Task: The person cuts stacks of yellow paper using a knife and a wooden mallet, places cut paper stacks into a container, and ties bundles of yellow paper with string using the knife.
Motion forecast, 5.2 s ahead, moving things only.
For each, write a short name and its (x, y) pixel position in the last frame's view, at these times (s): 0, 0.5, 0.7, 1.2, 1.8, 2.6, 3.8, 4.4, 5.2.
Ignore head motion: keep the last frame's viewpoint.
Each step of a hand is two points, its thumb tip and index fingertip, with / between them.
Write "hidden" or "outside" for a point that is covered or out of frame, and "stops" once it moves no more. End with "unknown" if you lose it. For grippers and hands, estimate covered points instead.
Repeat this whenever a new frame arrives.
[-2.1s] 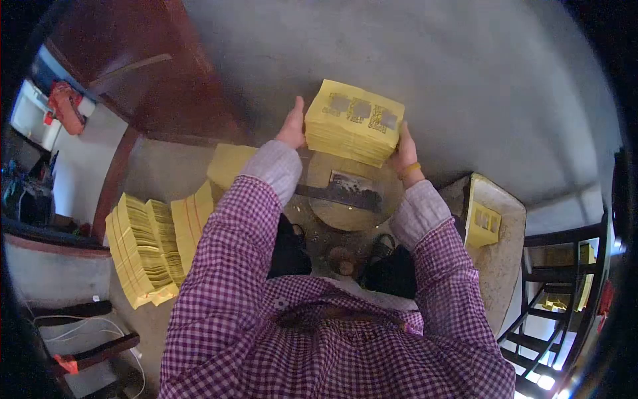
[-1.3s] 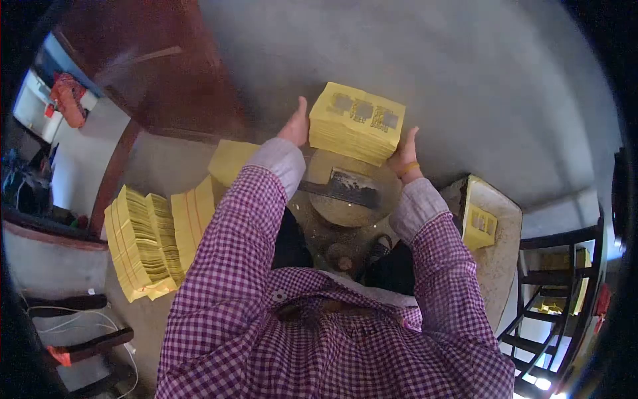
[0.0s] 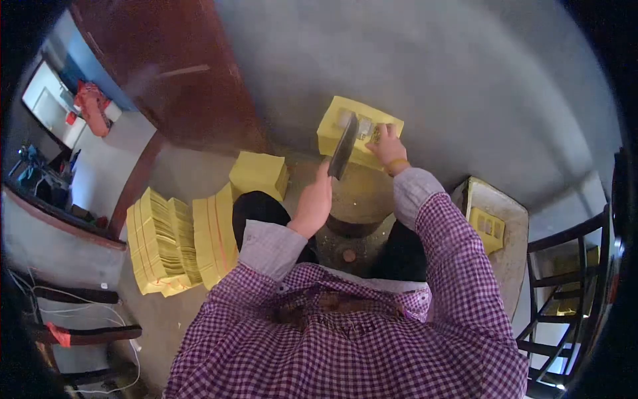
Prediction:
wooden mallet: (347, 253) (347, 253) (347, 253) (342, 254) (390, 263) (465, 22) (508, 38) (471, 60) (377, 105)
left hand: (329, 179)/(326, 167) (330, 185)/(328, 174) (332, 177)/(325, 177) (334, 174)/(327, 175) (335, 172)/(330, 178) (338, 169)/(332, 172) (340, 168)/(336, 174) (338, 174)/(335, 185) (339, 176)/(338, 180)
right hand: (368, 144)/(381, 128) (368, 146)/(379, 128) (368, 144)/(379, 126) (341, 263)/(353, 264) (407, 289)/(403, 294) (437, 84)/(448, 89) (432, 69)/(443, 76) (402, 105)/(419, 97) (393, 163)/(395, 165)

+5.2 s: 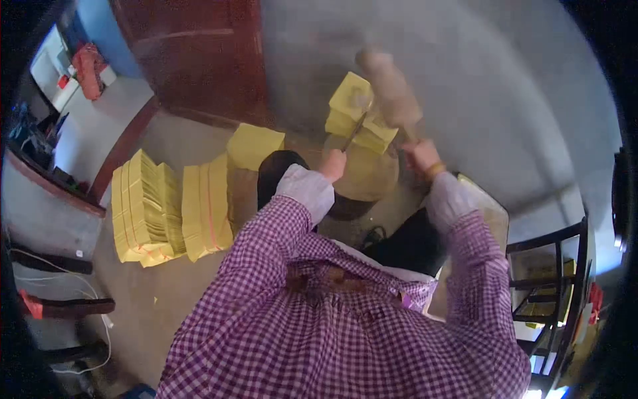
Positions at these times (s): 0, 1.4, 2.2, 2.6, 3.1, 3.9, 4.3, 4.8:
cleaver knife: (354, 134) (349, 141) (337, 158) (348, 143) (348, 143) (350, 141) (348, 151) (354, 162)
wooden mallet: (393, 92) (393, 50) (371, 107) (325, 172) (394, 199) (342, 216) (352, 233) (352, 233)
left hand: (345, 152)/(342, 157) (344, 156)/(337, 164) (327, 196)/(328, 184) (321, 206)/(327, 198) (338, 168)/(330, 158) (340, 163)/(334, 160) (329, 176)/(326, 169) (328, 158)/(328, 154)
right hand: (402, 143)/(403, 146) (406, 117)/(412, 120) (382, 162)/(381, 162) (349, 226)/(352, 219) (431, 247)/(437, 235) (347, 210)/(354, 204) (379, 127)/(386, 108) (407, 116)/(391, 115)

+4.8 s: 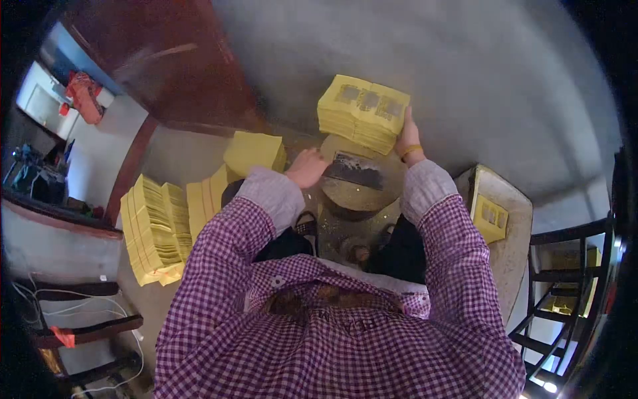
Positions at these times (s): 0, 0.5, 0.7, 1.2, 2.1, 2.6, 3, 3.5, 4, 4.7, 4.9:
stack of yellow paper with foil squares: (363, 113) (365, 107) (364, 108) (363, 109) (364, 283) (365, 284) (369, 283) (368, 289) (361, 298) stops
thin sheaf of yellow paper: hidden hidden hidden hidden hidden hidden hidden hidden (379, 241) (375, 253) (374, 254)
left hand: (323, 168)/(323, 163) (340, 93)/(340, 99) (334, 94)/(343, 104) (329, 99)/(340, 105) (293, 227)/(293, 195) (323, 237)/(331, 228) (319, 233)/(328, 226) (354, 275)/(349, 253) (362, 246)/(351, 234) (373, 268)/(360, 254) (368, 259)/(356, 251)
right hand: (410, 108)/(393, 106) (397, 105)/(384, 111) (393, 109)/(382, 117) (397, 111)/(384, 115) (434, 288)/(423, 249) (453, 249)/(416, 233) (451, 257)/(416, 245) (419, 255)/(418, 259) (391, 259)/(400, 237) (384, 266)/(385, 260) (387, 258)/(392, 257)

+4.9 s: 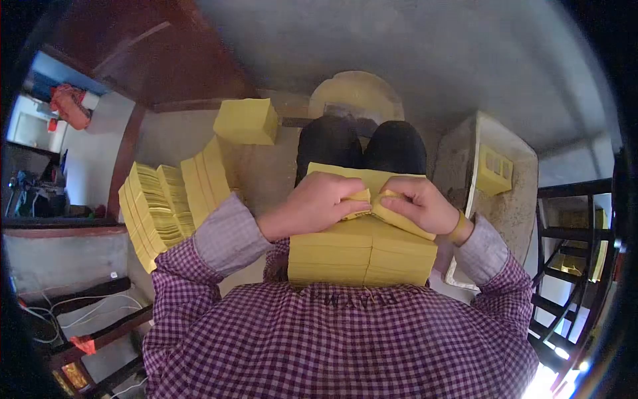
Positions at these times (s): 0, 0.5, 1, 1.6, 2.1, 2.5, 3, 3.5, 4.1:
stack of yellow paper with foil squares: (363, 249) (363, 249) (363, 249) (363, 249) (363, 249) (363, 249) (365, 234) (368, 237) (454, 201)
thin sheaf of yellow paper: (372, 199) (369, 121) (369, 181) (369, 206) (356, 109) (340, 163) hidden hidden hidden
left hand: (365, 206)/(351, 198) (341, 116)/(353, 114) (363, 190)/(356, 165) (361, 205)/(349, 199) (328, 112)/(344, 114) (283, 135)/(288, 129) (310, 185)/(330, 174) (299, 220)/(304, 211) (467, 150)/(480, 114)
right hand: (386, 203)/(392, 202) (418, 122)/(395, 114) (382, 191)/(379, 173) (380, 213)/(384, 212) (446, 112)/(390, 110) (403, 199)/(386, 167) (443, 190)/(407, 182) (406, 139)/(378, 125) (493, 190)/(472, 170)

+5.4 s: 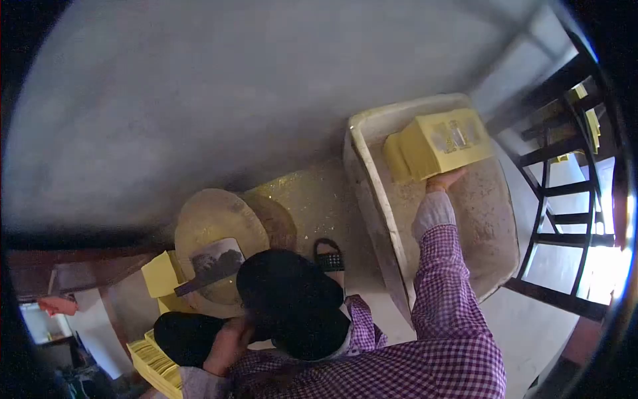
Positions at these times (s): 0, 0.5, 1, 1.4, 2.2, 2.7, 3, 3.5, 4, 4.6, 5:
stack of yellow paper with foil squares: (446, 145) (434, 137) (435, 138) (434, 140) (427, 137) stops
stack of yellow paper with foil squares: (161, 273) (161, 273) (161, 273) (161, 273) (161, 273) (161, 273) (161, 273) (173, 260) (162, 269) (155, 275) (109, 316)
left hand: (248, 327)/(248, 317) (253, 333)/(251, 317) (256, 332)/(254, 317) (257, 331)/(254, 317) (128, 325)/(126, 315) (179, 306)/(184, 302) (164, 282)/(170, 275) (170, 259)/(168, 256) (152, 269)/(156, 262) (145, 279)/(149, 271) (107, 317)/(98, 317)
right hand: (466, 162)/(456, 146) (457, 155)/(446, 141) (455, 149)/(441, 140) (448, 160)/(439, 148) (306, 282)/(310, 252) (246, 288)/(242, 272) (253, 280)/(251, 263) (251, 277)/(247, 260) (246, 279)/(244, 263) (248, 280)/(245, 267) (150, 316)/(152, 305)

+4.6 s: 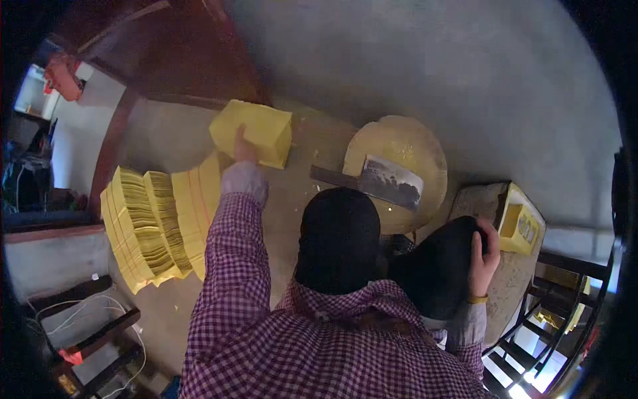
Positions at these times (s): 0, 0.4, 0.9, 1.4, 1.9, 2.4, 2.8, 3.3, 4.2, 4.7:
stack of yellow paper with foil squares: (252, 131) (224, 124) (428, 122) (420, 136) (413, 147) (410, 142) (415, 128) (415, 117) stops
left hand: (239, 125)/(245, 121) (230, 128)/(184, 113) (424, 155)/(461, 138) (398, 126)/(390, 123) (375, 167)/(379, 149) (368, 163)/(369, 140) (382, 110)/(385, 115) (375, 78)/(393, 93) (248, 163)/(241, 156) (265, 149)/(264, 142)
right hand: (480, 235)/(481, 225) (486, 220)/(469, 205) (496, 136)/(460, 123) (460, 148)/(442, 144) (430, 204)/(430, 174) (427, 195)/(432, 163) (460, 140)/(441, 137) (467, 130)/(443, 124) (462, 129)/(442, 129) (506, 151)/(497, 141)

